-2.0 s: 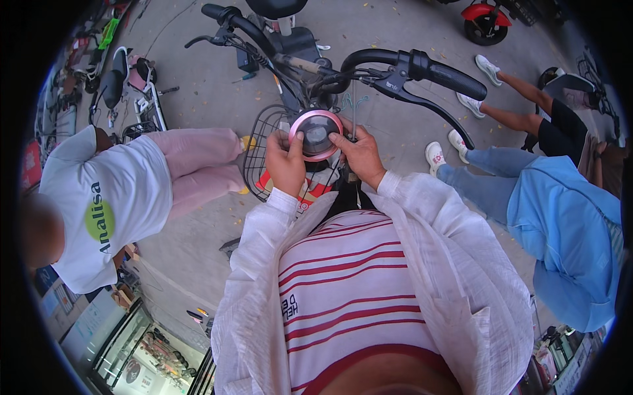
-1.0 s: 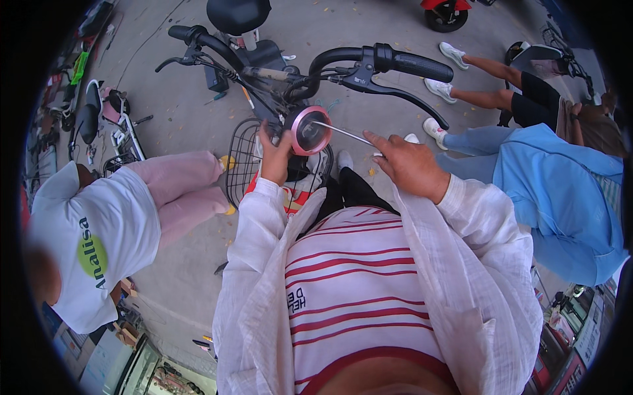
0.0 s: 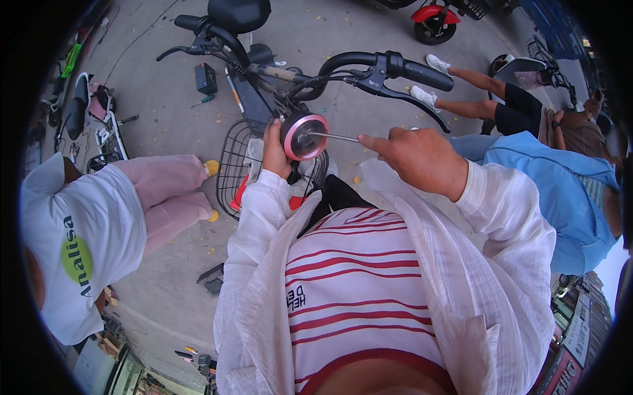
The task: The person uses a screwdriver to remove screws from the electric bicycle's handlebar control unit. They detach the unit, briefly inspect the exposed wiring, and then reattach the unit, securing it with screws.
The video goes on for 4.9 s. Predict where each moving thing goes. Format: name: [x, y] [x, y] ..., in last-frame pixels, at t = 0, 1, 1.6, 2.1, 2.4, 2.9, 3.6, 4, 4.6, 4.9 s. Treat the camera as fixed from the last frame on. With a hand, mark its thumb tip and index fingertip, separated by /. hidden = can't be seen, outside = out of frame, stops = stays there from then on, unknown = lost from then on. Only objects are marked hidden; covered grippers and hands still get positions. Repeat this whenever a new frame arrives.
pink headlight cover: [306, 137] [307, 132] [292, 139] [243, 186] [249, 177] [249, 176] [233, 165] stops
green-handled screwdriver: [353, 139] [341, 129] [301, 111] [315, 151] [344, 155] [342, 161] [318, 129] [275, 118] [249, 107] [263, 85]
black round headlight unit: [301, 134] [304, 130] [294, 135] [300, 134] [300, 134] [300, 134] [300, 134] [266, 125] [242, 105] [241, 99]
left hand: [276, 122]/[283, 118] [275, 122]/[288, 120] [263, 130]/[288, 129] [262, 201]/[250, 193] [269, 195]/[253, 183] [268, 199]/[241, 183] [288, 154]/[267, 139] [246, 140]/[258, 133] [219, 111]/[243, 107] [216, 114]/[215, 114]
right hand: [388, 157]/[365, 137] [374, 147]/[356, 126] [313, 139]/[319, 120] [322, 183]/[322, 167] [341, 180]/[342, 169] [341, 190]/[342, 179] [334, 150]/[334, 124] [301, 147]/[281, 114] [267, 131]/[257, 112] [261, 117]/[261, 107]

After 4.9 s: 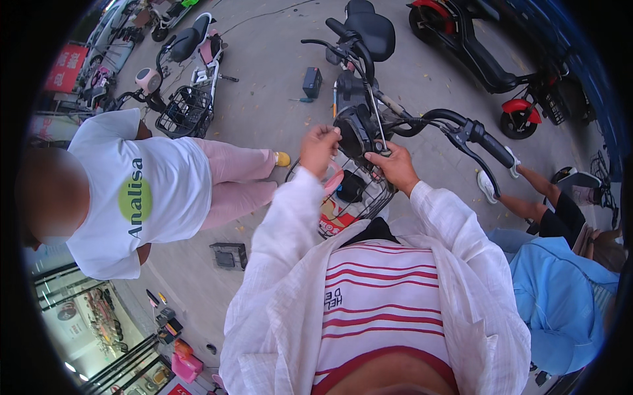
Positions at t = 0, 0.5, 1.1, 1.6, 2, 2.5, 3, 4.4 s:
green-handled screwdriver: [380, 128] [392, 148] [393, 165] [403, 169] [410, 190] [395, 218] [419, 235] hidden
black round headlight unit: [357, 131] [356, 137] [362, 135] [374, 135] [371, 142] [370, 166] [377, 171] [380, 174]
left hand: [331, 132]/[328, 131] [276, 168]/[294, 165] [369, 157]/[351, 134] [375, 159]/[349, 133] [375, 161]/[347, 136] [367, 176]/[361, 165] [370, 191]/[371, 187] [326, 348]/[325, 338]
right hand: [367, 156]/[369, 146] [380, 156]/[380, 152] [403, 190]/[404, 179] [406, 198]/[409, 184] [420, 220]/[419, 203] [416, 244]/[416, 232] [429, 256]/[432, 248] [351, 229]/[355, 219]

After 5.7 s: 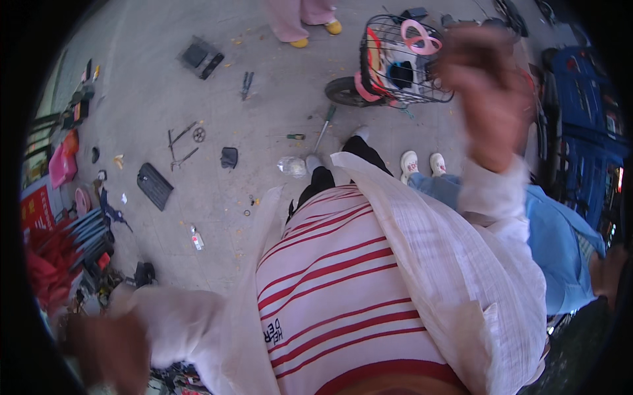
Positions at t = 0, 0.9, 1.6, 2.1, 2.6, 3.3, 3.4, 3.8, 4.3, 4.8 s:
right hand: [445, 77]/[440, 54] [580, 86]/[583, 72] [356, 80]/[370, 82] [330, 116]/[332, 122] [314, 171]/[312, 173] [306, 164]/[304, 164] [301, 166]/[299, 165] [282, 169]/[279, 166] [313, 166]/[308, 165] [333, 119]/[332, 125]

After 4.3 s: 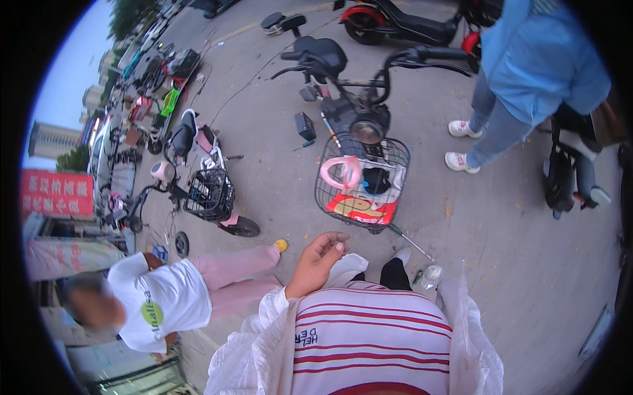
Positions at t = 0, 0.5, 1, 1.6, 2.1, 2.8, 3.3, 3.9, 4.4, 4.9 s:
left hand: [342, 246]/[346, 237] [236, 268]/[243, 261] [216, 269]/[220, 264] [188, 229]/[192, 225] [186, 213]/[192, 211] [220, 184]/[229, 181] [285, 199]/[292, 198] [365, 217]/[368, 215] [288, 244]/[292, 241] [261, 248]/[265, 244]
right hand: [437, 275]/[435, 277] [404, 254]/[408, 253] [363, 245]/[369, 243] [323, 191]/[329, 188] [327, 220]/[333, 219] [325, 293]/[327, 295] [328, 304]/[329, 306] [425, 311]/[423, 309] [459, 286]/[461, 283] [387, 212]/[389, 196]

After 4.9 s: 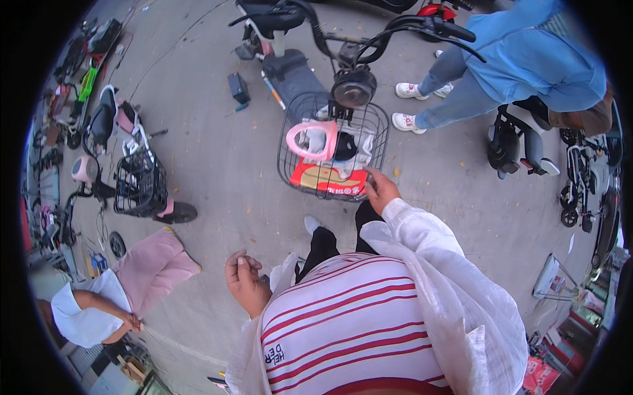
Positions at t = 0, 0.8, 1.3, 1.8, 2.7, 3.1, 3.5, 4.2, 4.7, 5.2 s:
left hand: [240, 257]/[242, 250] [359, 150]/[355, 148] [374, 145]/[374, 144] [360, 174]/[359, 170] outside [299, 336]/[288, 338] [296, 297]/[290, 305] unknown
right hand: [368, 184]/[368, 168] [365, 49]/[354, 55] [368, 67]/[358, 63] [389, 100]/[384, 107] [333, 201]/[328, 201] outside outside unknown

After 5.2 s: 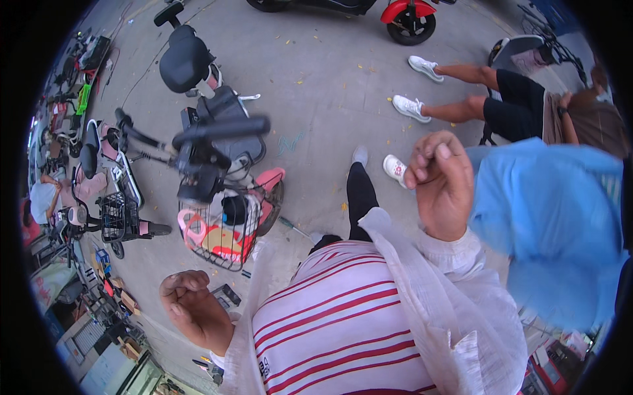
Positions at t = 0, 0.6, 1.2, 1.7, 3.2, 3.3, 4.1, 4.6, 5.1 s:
black round headlight unit: [201, 184] [201, 184] [201, 184] [201, 184] [201, 184] [201, 184] [198, 200] [191, 190] [193, 185]
yellow and black screwdriver: hidden hidden hidden hidden [175, 28] [173, 38] [164, 84] [169, 140] [163, 220]
left hand: [172, 313]/[176, 281] outside [273, 105]/[266, 112] [258, 140]/[250, 143] [160, 144]/[158, 158] [207, 255]/[208, 257] [193, 202]/[191, 203] [185, 194]/[192, 184] [201, 196]/[193, 184]
right hand: [444, 150]/[429, 155] [409, 15]/[405, 20] [338, 74]/[339, 78] [325, 54]/[326, 57] [198, 4]/[189, 6] [191, 11]/[183, 15] [182, 40]/[186, 51] [174, 135]/[197, 105] [166, 241]/[178, 203]

